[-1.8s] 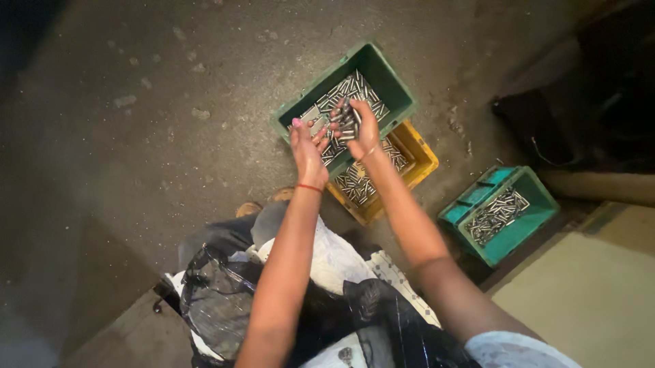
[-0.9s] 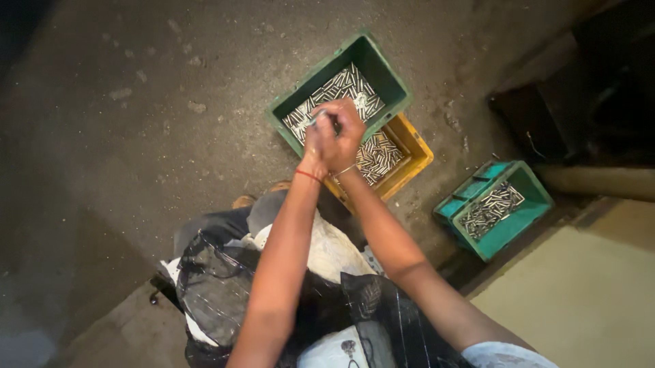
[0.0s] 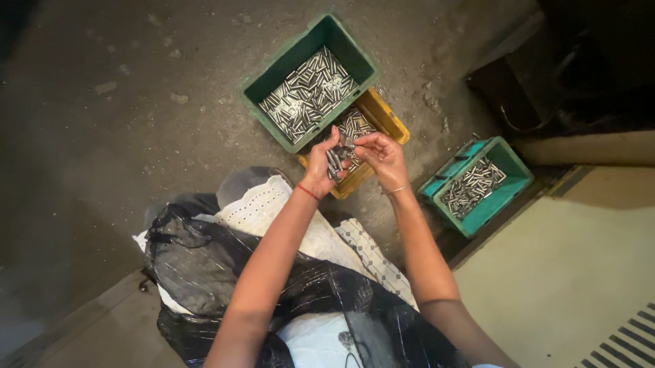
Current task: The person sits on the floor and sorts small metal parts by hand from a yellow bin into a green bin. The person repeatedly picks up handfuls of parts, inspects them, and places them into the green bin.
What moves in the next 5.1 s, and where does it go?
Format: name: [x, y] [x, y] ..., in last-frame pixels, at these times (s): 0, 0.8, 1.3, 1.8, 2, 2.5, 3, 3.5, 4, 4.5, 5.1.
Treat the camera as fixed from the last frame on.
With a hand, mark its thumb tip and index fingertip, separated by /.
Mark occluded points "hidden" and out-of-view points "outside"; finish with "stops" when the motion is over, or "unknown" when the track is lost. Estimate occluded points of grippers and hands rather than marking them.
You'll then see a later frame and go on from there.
small flat metal gauge: [345, 143] [355, 147] [353, 141] [338, 128] [333, 126] [343, 132] [337, 125] [338, 128] [335, 125] [322, 121] [336, 130]
handful of steel pins: [335, 163] [345, 162] [343, 156] [335, 148] [329, 147] [334, 150] [330, 146] [331, 148] [329, 147] [323, 143] [329, 149]
left hand: [333, 128]/[339, 145] [347, 130]/[350, 146] [346, 124]/[348, 142] [328, 113]/[336, 125] [325, 113]/[332, 124] [335, 116]/[340, 134] [325, 114]/[332, 130] [330, 116]/[337, 131] [324, 111]/[333, 124] [308, 108]/[321, 121] [329, 118]/[337, 125]
right hand: [357, 151]/[357, 144] [365, 160]/[371, 154] [361, 152]/[363, 144] [354, 156]/[354, 137] [339, 163]/[327, 147] [355, 143]/[355, 136] [338, 156]/[347, 128] [353, 139]/[352, 129] [353, 143]/[351, 136] [330, 160]/[336, 148] [344, 135]/[343, 132]

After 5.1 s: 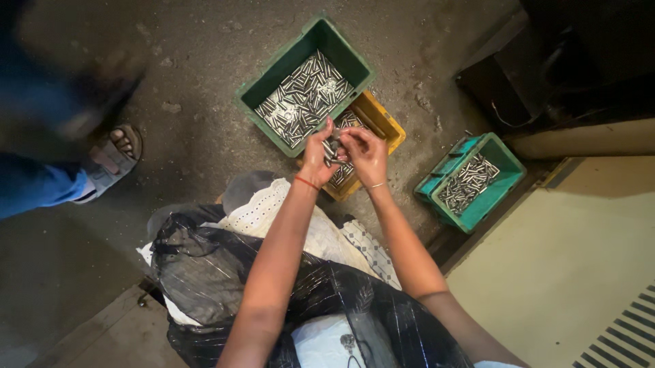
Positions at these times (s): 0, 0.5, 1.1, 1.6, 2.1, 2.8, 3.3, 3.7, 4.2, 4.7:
small flat metal gauge: [336, 133] [323, 120] [327, 125] [343, 135] [338, 128] [345, 135] [344, 134] [333, 123] [336, 125] [347, 130]
left hand: [328, 121]/[336, 128] [311, 111]/[324, 126] [314, 115]/[325, 127] [337, 121]/[342, 135] [327, 114]/[335, 130] [338, 121]/[342, 132] [336, 122]/[340, 134] [320, 115]/[332, 125] [324, 115]/[333, 129] [338, 119]/[347, 132]
right hand: [344, 137]/[343, 134] [349, 158]/[358, 152] [335, 154]/[345, 144] [352, 145]/[352, 138] [360, 147]/[363, 132] [355, 147]/[354, 140] [357, 146]/[354, 137] [341, 159]/[343, 143] [350, 135]/[348, 127] [353, 140]/[353, 134]

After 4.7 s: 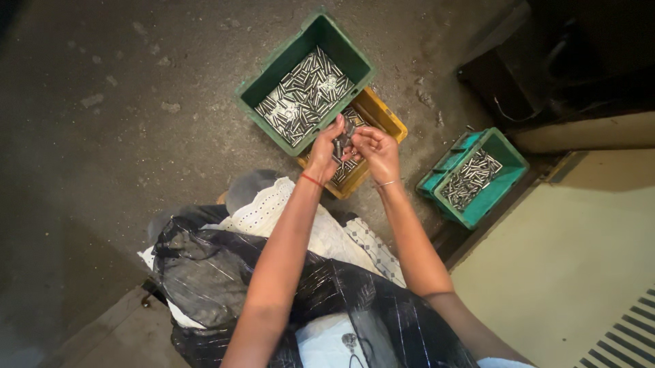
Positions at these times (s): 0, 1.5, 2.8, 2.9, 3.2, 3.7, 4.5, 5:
small flat metal gauge: [348, 128] [323, 117] [329, 115] [330, 115] [333, 117] [343, 124] [336, 117] [345, 118]
handful of steel pins: [339, 147] [328, 136] [331, 136] [332, 137] [333, 141] [338, 143] [336, 130] [340, 135]
left hand: [339, 117]/[348, 130] [306, 109]/[321, 119] [319, 107]/[329, 118] [319, 107]/[329, 118] [322, 108]/[332, 119] [336, 113]/[341, 123] [323, 110]/[338, 119] [334, 113]/[342, 117]
right hand: [354, 138]/[354, 131] [348, 147]/[359, 134] [350, 139]/[352, 132] [347, 147]/[355, 135] [344, 139]/[345, 136] [354, 135]/[355, 130] [332, 150]/[332, 134] [355, 131]/[359, 110]

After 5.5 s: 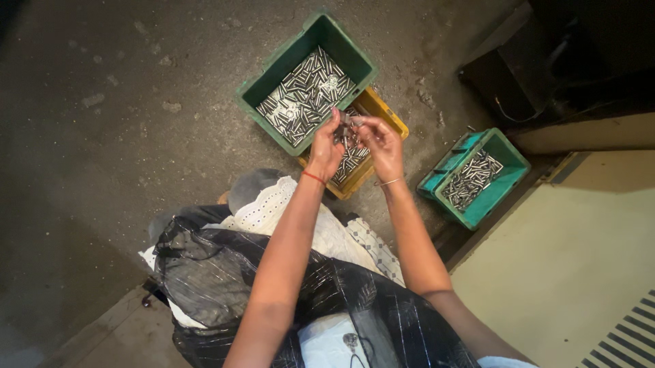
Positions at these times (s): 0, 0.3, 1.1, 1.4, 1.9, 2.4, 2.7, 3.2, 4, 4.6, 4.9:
left hand: [334, 111]/[346, 119] [343, 116]/[349, 119] [326, 104]/[358, 108] [328, 109]/[349, 111] [321, 105]/[342, 116] [333, 110]/[356, 115] [335, 111]/[358, 114] [325, 108]/[355, 110] [321, 109]/[336, 112] [340, 112]/[355, 112] [349, 117]/[358, 118]
right hand: [360, 129]/[357, 121] [357, 132]/[358, 125] [342, 147]/[353, 125] [353, 130]/[350, 121] [350, 141]/[359, 121] [351, 134]/[349, 124] [355, 136]/[353, 128] [337, 146]/[346, 140] [359, 137]/[355, 132] [366, 138]/[364, 124] [362, 135]/[361, 127]

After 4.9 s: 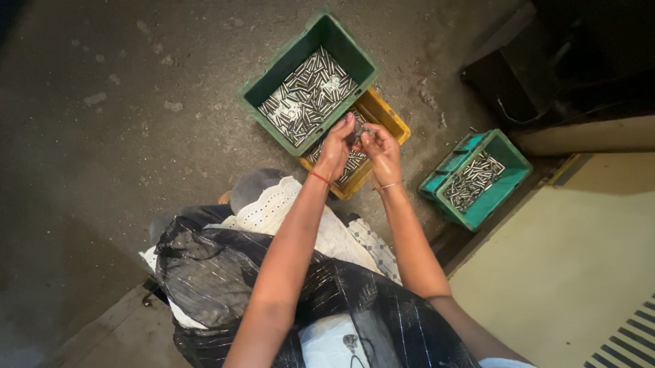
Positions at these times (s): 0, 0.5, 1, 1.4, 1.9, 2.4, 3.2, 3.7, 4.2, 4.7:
small flat metal gauge: [356, 127] [274, 90] [287, 86] [275, 89] [273, 95] [279, 93] [282, 90] [295, 70] [306, 82] [304, 82]
handful of steel pins: hidden hidden hidden hidden hidden hidden [310, 86] [302, 96] [308, 105] [305, 106]
left hand: [350, 117]/[360, 118] [256, 82]/[272, 85] [268, 80]/[286, 86] [257, 86]/[273, 85] [250, 87]/[268, 85] [256, 86]/[273, 83] [267, 97]/[283, 97] [274, 70]/[309, 70] [292, 78]/[306, 85] [290, 77]/[304, 86]
right hand: [364, 136]/[362, 127] [354, 103]/[354, 91] [289, 122]/[286, 103] [285, 136]/[293, 105] [292, 137]/[267, 120] [303, 124]/[277, 114] [310, 57]/[303, 74] [293, 101]/[287, 103] [332, 55]/[328, 54] [349, 102]/[342, 95]

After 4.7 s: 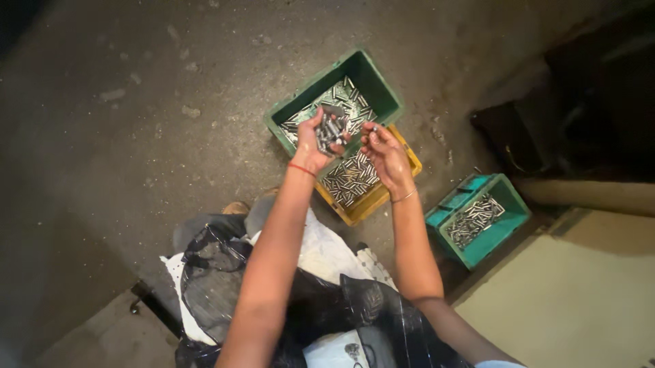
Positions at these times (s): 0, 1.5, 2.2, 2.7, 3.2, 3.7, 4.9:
small flat metal gauge: [333, 111] [359, 151] [363, 155] stops
handful of steel pins: [330, 134] [353, 171] [355, 173] [351, 173] [356, 171] stops
left hand: [319, 105]/[332, 115] [348, 142]/[358, 156] [352, 144]/[370, 158] [351, 142]/[362, 158] stops
right hand: [373, 136]/[367, 127] [383, 171]/[384, 153] [374, 164]/[380, 157] [359, 184]/[363, 163] [381, 163]/[375, 156] [377, 163]/[378, 159] [383, 170]/[383, 159]

